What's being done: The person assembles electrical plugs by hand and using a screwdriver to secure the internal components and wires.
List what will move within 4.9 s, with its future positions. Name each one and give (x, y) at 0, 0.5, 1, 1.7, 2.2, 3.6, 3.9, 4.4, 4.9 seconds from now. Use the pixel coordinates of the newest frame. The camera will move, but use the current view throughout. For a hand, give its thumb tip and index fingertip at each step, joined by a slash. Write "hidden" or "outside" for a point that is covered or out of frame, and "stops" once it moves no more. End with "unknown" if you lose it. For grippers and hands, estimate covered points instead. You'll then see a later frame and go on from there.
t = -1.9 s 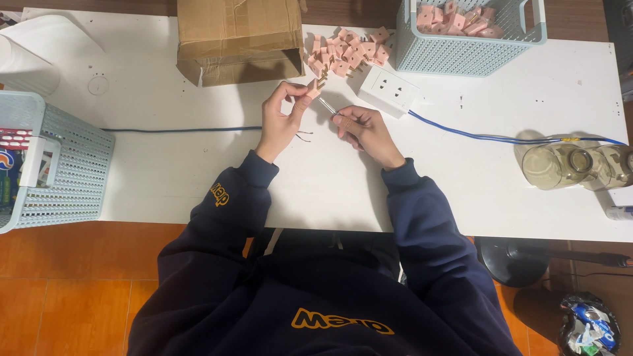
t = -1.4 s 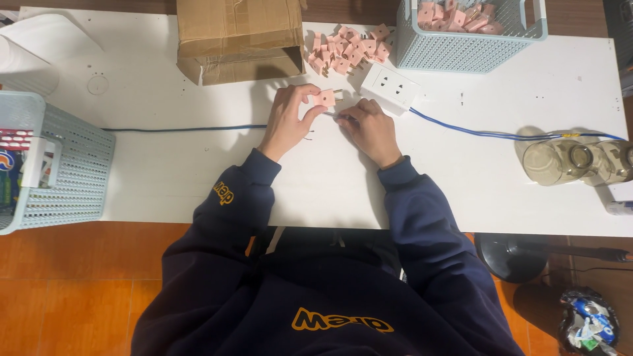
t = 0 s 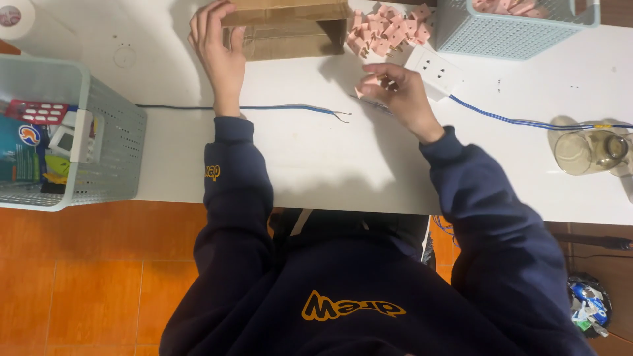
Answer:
pink two-pin plug: (373, 86) (263, 37) hidden hidden hidden hidden hidden hidden hidden
clear-handled screwdriver: (375, 104) hidden hidden (361, 113) (366, 123) (439, 103) (444, 107) (424, 115) (413, 121)
brown cardboard box: (284, 15) (277, 21) (273, 17) (347, 13) stops
pink two-pin plug: hidden hidden hidden hidden hidden (382, 113) (381, 128) stops
left hand: (240, 30)/(235, 11) (237, 25)/(234, 23) (237, 32)/(236, 29) (316, 84)/(330, 52) (328, 76)/(348, 60) (383, 119)/(391, 99) (378, 136)/(389, 127) (376, 139)/(388, 117) (377, 136)/(386, 122)
right hand: (360, 87)/(362, 70) (265, 41)/(266, 40) (256, 31)/(261, 33) (368, 118)/(376, 101) (379, 132)/(384, 122) (442, 98)/(447, 86) (449, 103)/(455, 97) (426, 114)/(434, 106) (415, 122)/(418, 112)

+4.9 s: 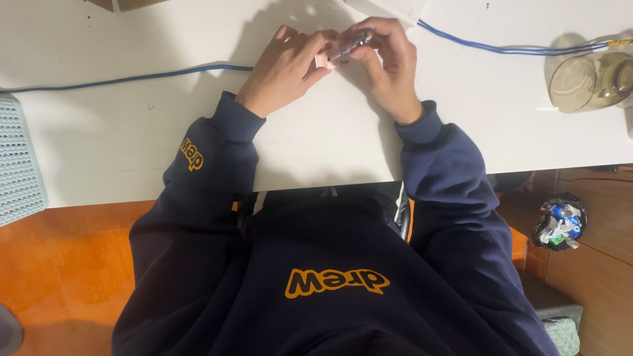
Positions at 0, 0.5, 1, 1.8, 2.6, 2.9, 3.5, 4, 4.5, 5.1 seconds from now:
clear-handled screwdriver: (352, 45) (352, 41) (347, 32) (347, 34) (351, 32) (350, 31) (351, 28) (349, 29) (351, 25) (355, 25)
pink two-pin plug: (324, 60) (325, 58) (330, 53) (332, 54) stops
left hand: (326, 66)/(332, 47) (328, 65)/(334, 41) (337, 68)/(337, 37) (330, 66)/(320, 53) stops
right hand: (353, 47)/(358, 32) (354, 43)/(359, 30) (345, 37)/(348, 3) (351, 37)/(344, 8) (343, 40)/(341, 8) (346, 37)/(343, 4) (358, 28)/outside (345, 33)/outside (348, 34)/outside (355, 33)/outside

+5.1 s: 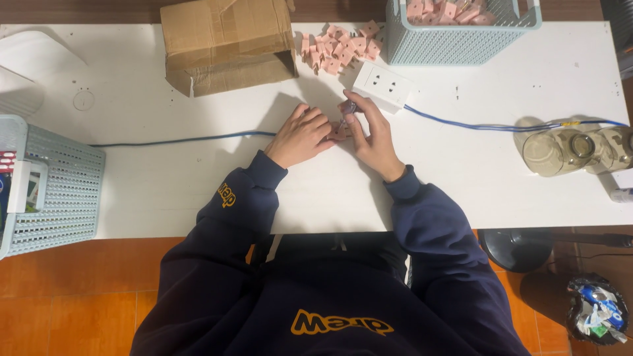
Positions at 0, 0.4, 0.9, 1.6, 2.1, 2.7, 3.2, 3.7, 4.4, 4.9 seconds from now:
clear-handled screwdriver: (348, 111) (347, 113) (347, 113) (359, 105) (381, 100) (354, 144) (343, 142) (355, 126) (355, 141) (368, 130)
pink two-pin plug: (339, 132) (337, 131) (338, 132) (336, 131) (334, 133) (302, 98) (305, 97) (318, 111) (324, 132) (332, 141)
pink plug cover: hidden hidden hidden hidden hidden hidden hidden hidden (334, 138) (348, 123)
left hand: (337, 141)/(324, 135) (337, 141)/(325, 135) (337, 141)/(325, 135) (337, 139)/(325, 134) (331, 124)/(335, 119) (287, 90)/(298, 82) (290, 89)/(299, 79) (308, 100)/(317, 95) (327, 124)/(330, 113) (337, 149)/(335, 133)
right hand: (348, 116)/(345, 91) (342, 118)/(342, 93) (341, 118)/(343, 95) (364, 107)/(369, 80) (371, 100)/(382, 70) (337, 142)/(333, 141) (334, 138)/(322, 130) (345, 122)/(334, 111) (329, 148)/(335, 133) (347, 129)/(350, 112)

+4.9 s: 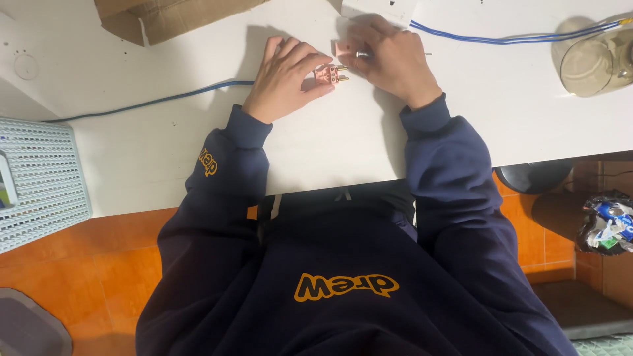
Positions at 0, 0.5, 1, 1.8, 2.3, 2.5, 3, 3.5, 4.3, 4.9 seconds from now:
clear-handled screwdriver: (368, 54) (356, 33) (361, 23) (343, 30) (327, 30) stops
blue cable with stripped ends: (173, 98) (173, 98) (173, 98) (156, 104) (152, 102) (154, 102) (151, 97) (146, 98) (147, 104) (170, 102)
left hand: (332, 83)/(328, 63) (334, 76)/(326, 71) (322, 59)/(314, 49) (262, 71)/(251, 77) (281, 66)/(281, 74) (293, 62)/(291, 72) (298, 50)/(296, 53) (306, 55)/(299, 63) (303, 60)/(299, 74) (315, 77)/(318, 76)
right hand: (343, 56)/(345, 31) (356, 29)/(359, 24) (362, 18)/(369, 9) (341, 46)/(349, 28) (319, 60)/(320, 47) (309, 77)/(311, 59) (318, 57)/(317, 60) (309, 50)/(313, 56) (316, 57)/(323, 54) (335, 76)/(335, 66)

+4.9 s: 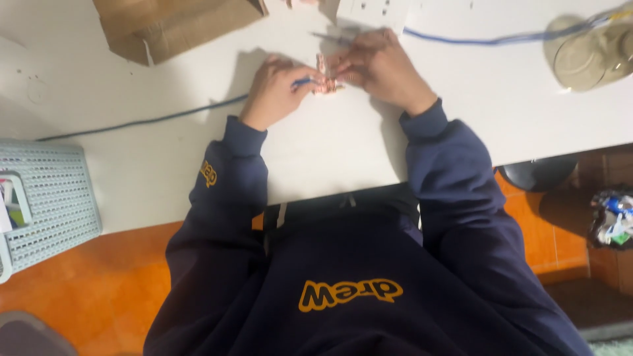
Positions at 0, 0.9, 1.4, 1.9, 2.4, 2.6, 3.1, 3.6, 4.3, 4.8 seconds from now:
brass plug pin: hidden hidden hidden (323, 72) (324, 72) (324, 70) (323, 69) (341, 53) (336, 65) (330, 69)
left hand: (318, 84)/(322, 82) (318, 76)/(319, 67) (319, 75)/(315, 69) (323, 79)/(319, 69) (321, 78)/(318, 71) (320, 74)/(317, 72) (318, 74)/(317, 74) (325, 92)/(316, 81) (313, 69)/(298, 86) (321, 71)/(299, 90)
right hand: (338, 82)/(337, 72) (325, 79)/(332, 67) (322, 78)/(327, 72) (323, 75)/(324, 69) (323, 77)/(324, 71) (323, 75)/(325, 69) (324, 74)/(327, 65) (335, 61)/(339, 52) (335, 65)/(335, 63) (333, 66)/(335, 68)

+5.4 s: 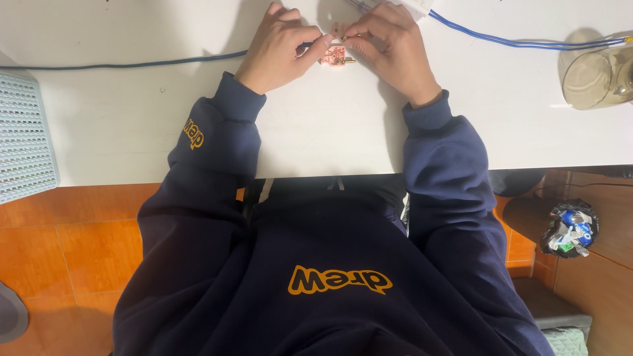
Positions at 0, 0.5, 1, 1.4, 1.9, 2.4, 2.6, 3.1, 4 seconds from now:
blue cable with stripped ends: (173, 61) (165, 61) (165, 57) (165, 55) (162, 56) (160, 53) (162, 52) (166, 61) (173, 64)
left hand: (331, 37)/(302, 55) (330, 40)/(305, 59) (338, 62)/(329, 43) (334, 66)/(335, 37) (336, 61)/(338, 26) (328, 56)/(339, 26) (325, 54)/(338, 27) (325, 54)/(337, 42) (321, 59)/(338, 49)

